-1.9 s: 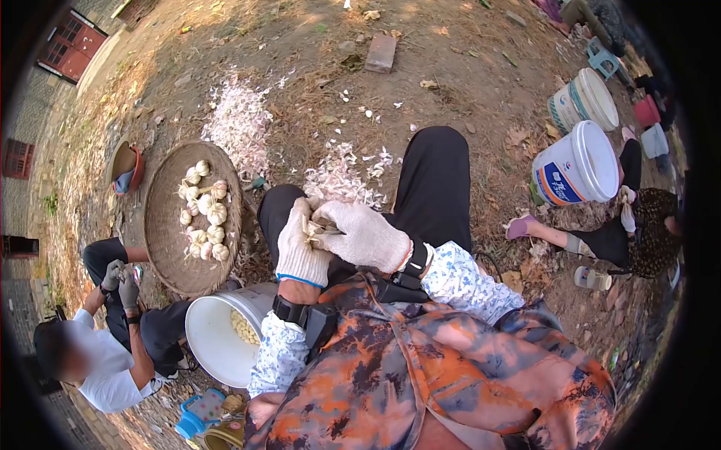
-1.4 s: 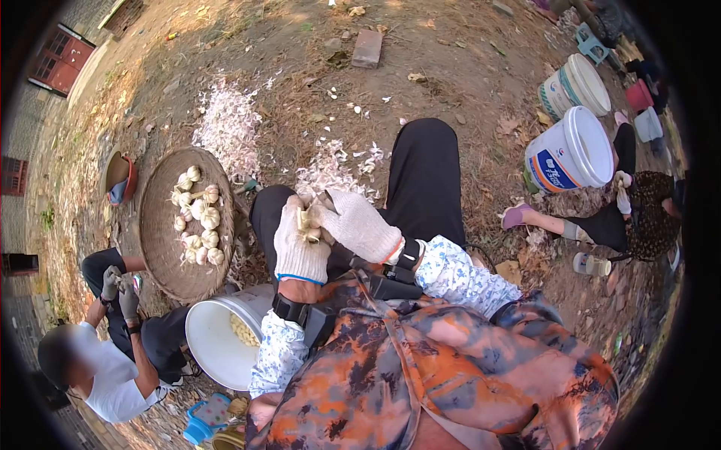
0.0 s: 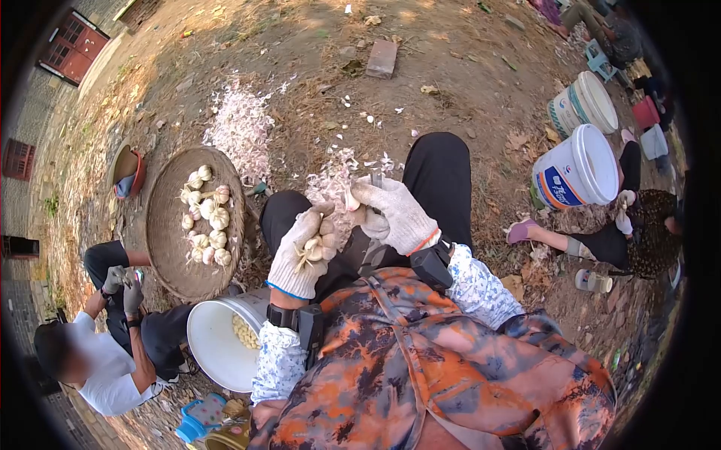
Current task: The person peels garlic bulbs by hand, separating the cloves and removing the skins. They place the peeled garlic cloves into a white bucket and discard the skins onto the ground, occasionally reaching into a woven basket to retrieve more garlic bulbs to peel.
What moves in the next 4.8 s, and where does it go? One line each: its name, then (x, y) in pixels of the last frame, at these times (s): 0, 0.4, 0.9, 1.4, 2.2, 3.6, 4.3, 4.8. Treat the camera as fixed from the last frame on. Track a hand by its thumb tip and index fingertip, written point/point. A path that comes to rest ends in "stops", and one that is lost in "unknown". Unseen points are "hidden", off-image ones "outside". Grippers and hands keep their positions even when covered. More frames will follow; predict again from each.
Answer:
garlic bulb with loose cloves: (319, 243) (328, 241) (327, 239) (335, 242) (309, 248) (318, 244) stops
small metal knife: (376, 182) (359, 198) (362, 195) (361, 195) (329, 227) (345, 203) hidden hidden
left hand: (309, 213)/(326, 206) (319, 215)/(334, 208) (315, 217)/(327, 206) (330, 209)/(341, 218) (304, 215)/(320, 221) (300, 210)/(318, 214) (298, 202)/(319, 214) (296, 203)/(316, 215)
right hand: (359, 185)/(356, 202) (347, 212)/(350, 223) (346, 204)/(346, 212) (340, 198)/(336, 200) (332, 233)/(328, 225) (333, 220)/(335, 226) (328, 246)/(316, 221) (321, 254)/(313, 235)

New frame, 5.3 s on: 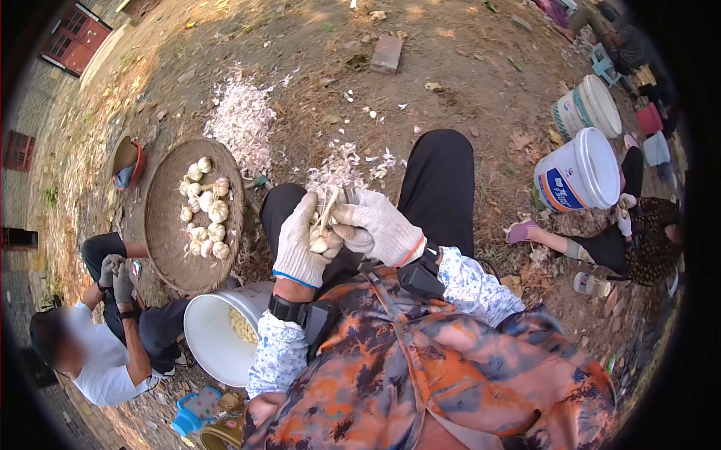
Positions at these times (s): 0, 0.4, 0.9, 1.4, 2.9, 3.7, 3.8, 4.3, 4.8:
garlic bulb with loose cloves: (323, 234) (325, 234) (327, 230) (328, 242) (323, 251) (322, 244) (323, 242) (326, 241) (315, 244)
small metal knife: (342, 197) (365, 185) (349, 198) (354, 197) (329, 221) (355, 195) (361, 191) (357, 196) (342, 218)
left hand: (308, 195)/(331, 207) (314, 202)/(325, 200) (331, 212)/(332, 204) (332, 211)/(337, 205) (287, 195)/(342, 217) (288, 194)/(340, 205) (303, 199)/(336, 213) (317, 207)/(334, 201) (320, 214)/(328, 207)
right hand: (339, 212)/(333, 217) (346, 194)/(342, 195) (342, 209)/(348, 205) (342, 210)/(346, 212) (325, 228)/(321, 213) (340, 215)/(342, 207) (347, 208)/(348, 200) (343, 211)/(348, 202) (337, 229)/(346, 224)

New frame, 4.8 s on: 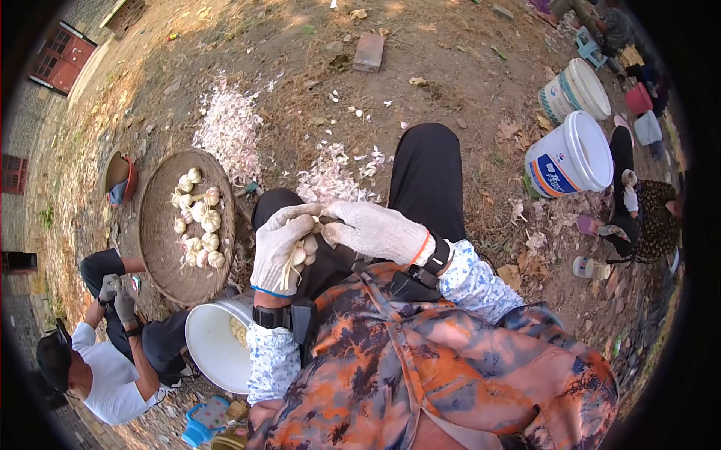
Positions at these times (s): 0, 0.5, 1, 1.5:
garlic bulb with loose cloves: (304, 247) (305, 247) (299, 244) (324, 220)
small metal knife: (329, 219) (325, 219) (348, 199) (345, 192)
left hand: (307, 217)/(315, 210) (302, 218)/(316, 213) (288, 209)/(307, 212) (270, 215)/(293, 207)
right hand: (325, 231)/(334, 225) (329, 229)/(327, 226) (336, 217)/(335, 213) (330, 207)/(322, 205)

